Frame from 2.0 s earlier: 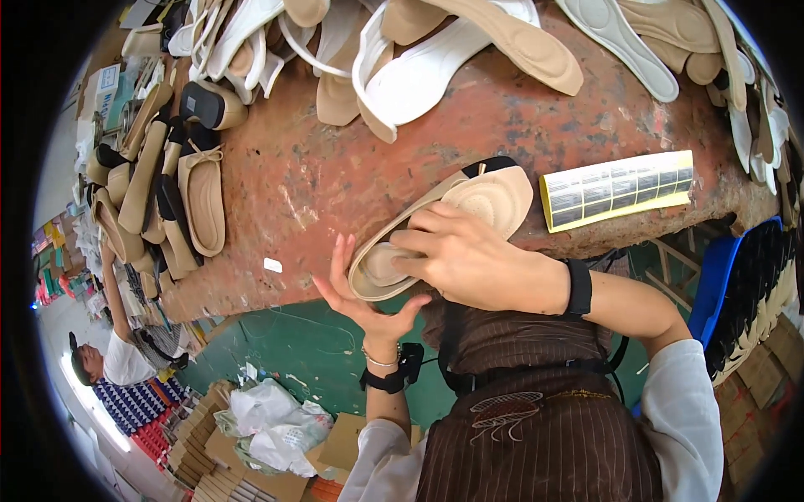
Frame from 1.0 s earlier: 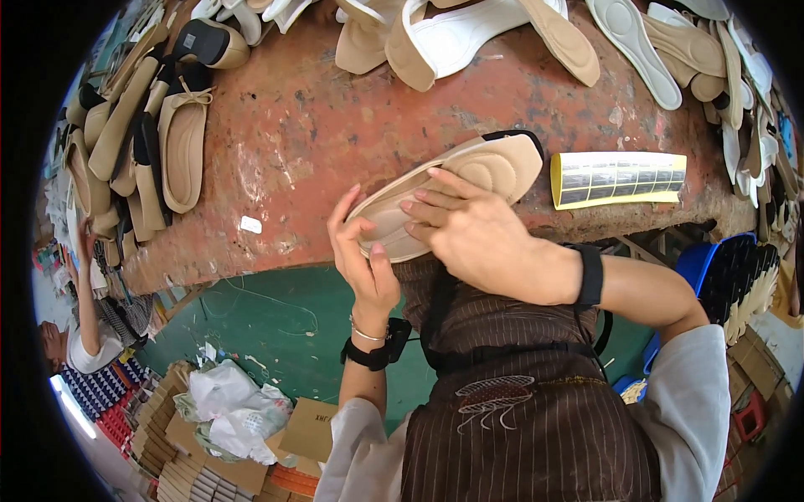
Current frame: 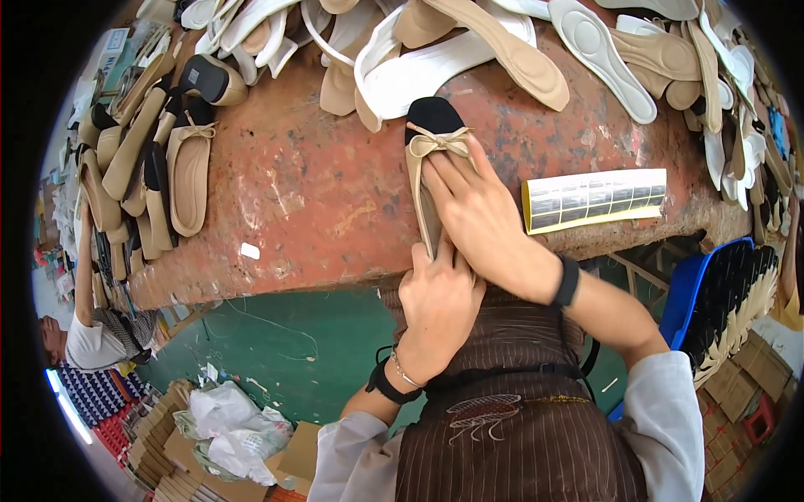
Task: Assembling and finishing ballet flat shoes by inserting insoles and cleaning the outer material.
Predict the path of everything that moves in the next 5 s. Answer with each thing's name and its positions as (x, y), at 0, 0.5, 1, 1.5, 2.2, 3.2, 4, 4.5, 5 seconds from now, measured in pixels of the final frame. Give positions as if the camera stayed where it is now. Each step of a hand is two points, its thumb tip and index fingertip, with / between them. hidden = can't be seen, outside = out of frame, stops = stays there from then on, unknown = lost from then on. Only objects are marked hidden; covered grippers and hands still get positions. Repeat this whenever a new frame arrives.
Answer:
beige ballet flat with black toe: (437, 182) (443, 188) (201, 251) hidden hidden hidden hidden hidden hidden
beige padded insole: (438, 195) (441, 201) (203, 271) hidden hidden hidden hidden hidden hidden
beige ballet flat with black toe: hidden outside outside outside (406, 212) (406, 220) (451, 210) (452, 195) (461, 188)
beige padded insole with white underside: (500, 44) (500, 44) (498, 19) (701, 115) (607, 183) (425, 227) (452, 205) (451, 208) (461, 201)
left hand: (476, 275)/(465, 254) (475, 286)/(462, 267) (224, 374)/(221, 343) outside (474, 225)/(418, 170) (386, 297)/(297, 226) (470, 285)/(456, 244) (480, 279)/(467, 250) (482, 274)/(464, 258)
right hand: (447, 202)/(433, 171) (437, 198)/(434, 154) (498, 59)/(505, 43) (700, 133)/(675, 71) (598, 211)/(594, 163) (390, 272)/(368, 256) (451, 168)/(451, 131) (452, 211)/(441, 169) (470, 233)/(460, 194)

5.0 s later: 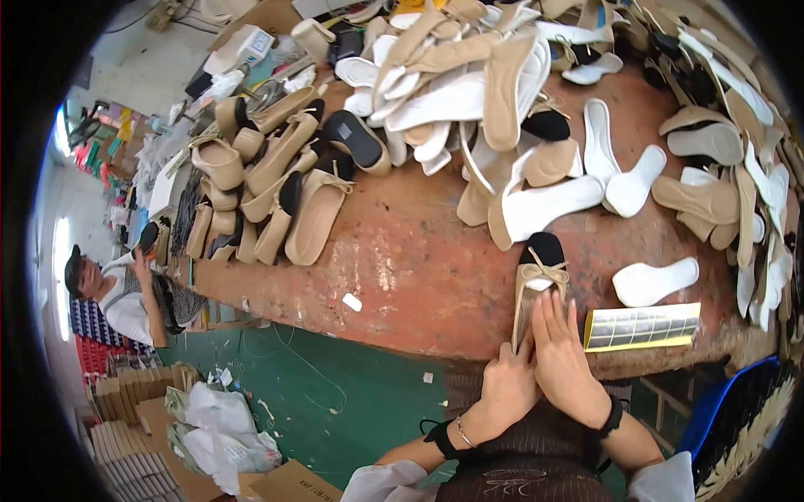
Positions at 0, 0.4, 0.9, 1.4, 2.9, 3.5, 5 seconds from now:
beige ballet flat with black toe: (539, 301) (537, 285) (347, 200) hidden hidden hidden hidden
beige padded insole with white underside: (538, 311) (535, 296) (345, 217) hidden hidden hidden hidden
yellow sheet of silver stickers: (643, 326) (643, 326) (643, 326) (645, 327) (566, 334) (568, 327) (560, 307)
left hand: (537, 374)/(526, 358) (542, 371)/(536, 350) (358, 301)/(340, 277) (426, 257)/(429, 212) (541, 317)/(549, 314) (517, 302)/(525, 300) (255, 212)/(251, 200)
right hand: (539, 338)/(539, 306) (530, 289)/(534, 276) (635, 329)/(634, 301) (650, 332)/(658, 303) (588, 323)/(584, 305) (593, 325)/(600, 317) (660, 307)/(673, 284)

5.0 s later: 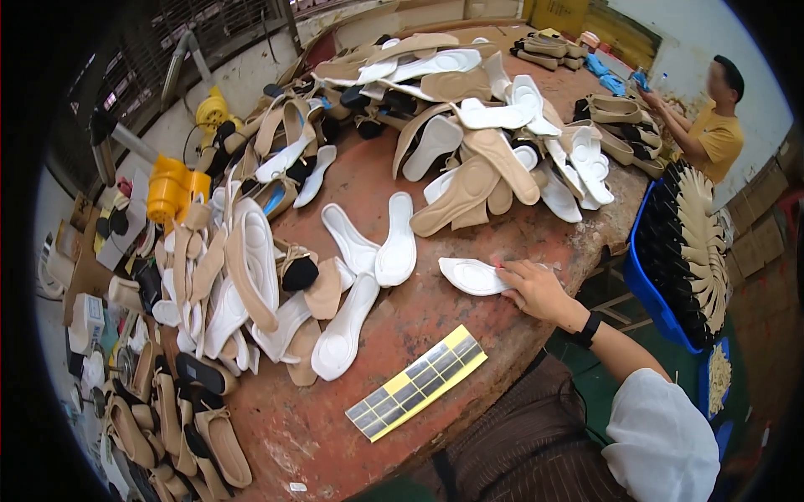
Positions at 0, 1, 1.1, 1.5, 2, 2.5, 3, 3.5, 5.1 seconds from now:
white insole: (490, 279) (502, 260) (502, 260) (502, 260) (502, 260) (502, 260) hidden hidden hidden
heap of white and beige insoles: (421, 78) (421, 78) (421, 78) (421, 78) (421, 78) (424, 78) (442, 95) hidden hidden
heap of beige ballet flats: hidden hidden hidden (323, 95) (323, 95) (323, 95) (323, 95) (362, 101) (370, 174)
left hand: (192, 461)/(182, 452) (399, 407)/(363, 385) (400, 409)/(361, 387) (414, 425)/(360, 405) (390, 422)/(352, 394) (364, 78)/(339, 75) (429, 91)/(417, 91) (343, 87)/(332, 69) (301, 110)/(285, 108)
right hand: (507, 295)/(501, 272) (504, 297)/(510, 256) (503, 299)/(511, 259) (522, 318)/(519, 288) (528, 309)/(509, 276) (483, 46)/(492, 46) (510, 58)/(487, 75) (376, 67)/(385, 49) (384, 73)/(380, 60)

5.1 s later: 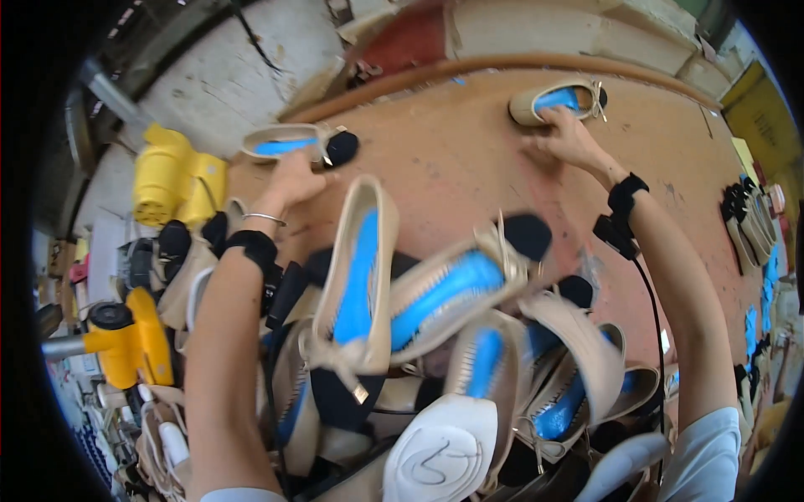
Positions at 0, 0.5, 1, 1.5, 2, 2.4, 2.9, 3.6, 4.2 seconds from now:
heap of beige ballet flats: (427, 326) (421, 413) (359, 459) (312, 419) stops
beige ballet flat with black toe: (299, 144) (328, 323) hidden hidden hidden hidden hidden hidden hidden
beige ballet flat with black toe: (558, 103) (509, 324) hidden hidden hidden hidden hidden hidden hidden
left hand: (335, 177)/(311, 153) (369, 406)/(382, 359) outside/(207, 484) outside outside outside outside outside outside
right hand: (532, 145)/(535, 106) (515, 417)/(506, 405) outside/(507, 480) (665, 378)/(668, 368) unknown

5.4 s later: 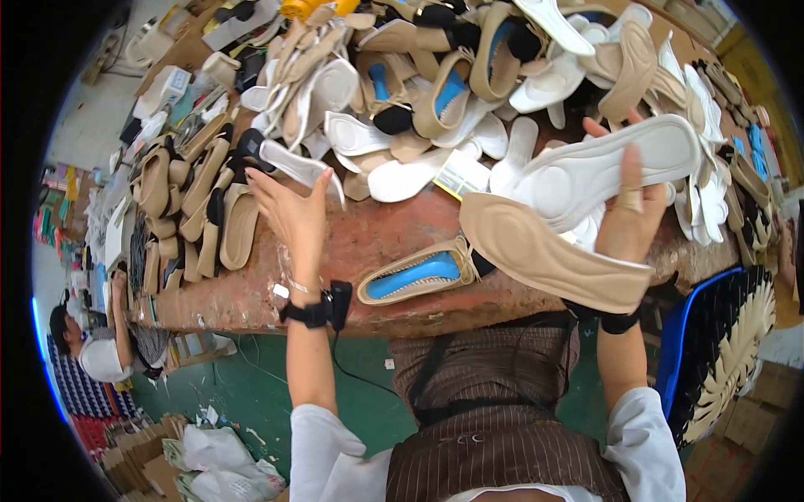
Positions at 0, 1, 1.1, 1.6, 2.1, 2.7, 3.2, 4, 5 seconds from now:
yellow sheet of silver stickers: (477, 186) (477, 186) (477, 186) (477, 186) (477, 186) (477, 186) (477, 186) (477, 186) (489, 206)
beige ballet flat with black toe: (425, 272) (409, 289) (406, 288) (420, 291) (423, 287) (442, 277) (450, 268) (447, 268) (387, 278)
beige padded insole: (546, 257) (502, 251) (487, 271) (432, 294) (435, 288) (443, 277) (448, 278) (446, 277) (383, 291)
white insole: (299, 167) (334, 188) stops
left hand: (326, 172)/(248, 171) (387, 328)/(378, 324) (395, 326)/(373, 294) (415, 341)/(320, 294) (395, 328)/(368, 282) (443, 337)/(433, 305) (469, 340)/(460, 317) (467, 342)/(456, 330) (486, 282)/(493, 244)
right hand: (640, 142)/(623, 113) (494, 281)/(503, 214) (449, 301)/(435, 267) (397, 322)/(383, 313) (395, 329)/(382, 316) (452, 227)/(451, 208) (451, 272)/(442, 257) (442, 275)/(444, 244) (542, 233)/(539, 214)

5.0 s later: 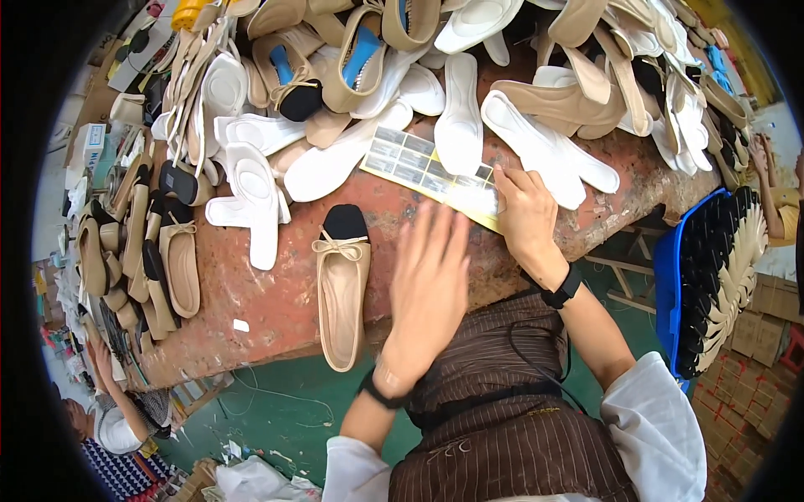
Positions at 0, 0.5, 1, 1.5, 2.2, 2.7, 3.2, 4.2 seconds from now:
yellow sheet of silver stickers: (440, 176) (446, 217) (476, 237) (471, 236) (463, 208) (463, 208) (472, 200) (453, 164)
beige ballet flat with black toe: (342, 286) (342, 286) (342, 286) (342, 286) (345, 275) (364, 314) (112, 294) hidden
beige ballet flat with black toe: (356, 59) (356, 59) (356, 59) (356, 59) (356, 59) (356, 59) (356, 59) (327, 200)
white insole: (533, 148) (533, 148) (533, 148) (533, 148) (533, 148) (533, 148) (533, 148) (519, 163)
left hand: (455, 263)/(453, 219) (479, 208)/(475, 199) (508, 204)/(499, 202) (507, 201)/(500, 202) (368, 323)/(338, 295) (354, 366)/(381, 314) (103, 342)/(98, 328) (322, 291)/(307, 291)
right hand: (509, 191)/(501, 171) (511, 210)/(508, 199) (549, 209)/(542, 195) (547, 213)/(537, 202) (511, 254)/(505, 234) (398, 351)/(365, 327) (547, 153)/(554, 143) (533, 129)/(499, 146)

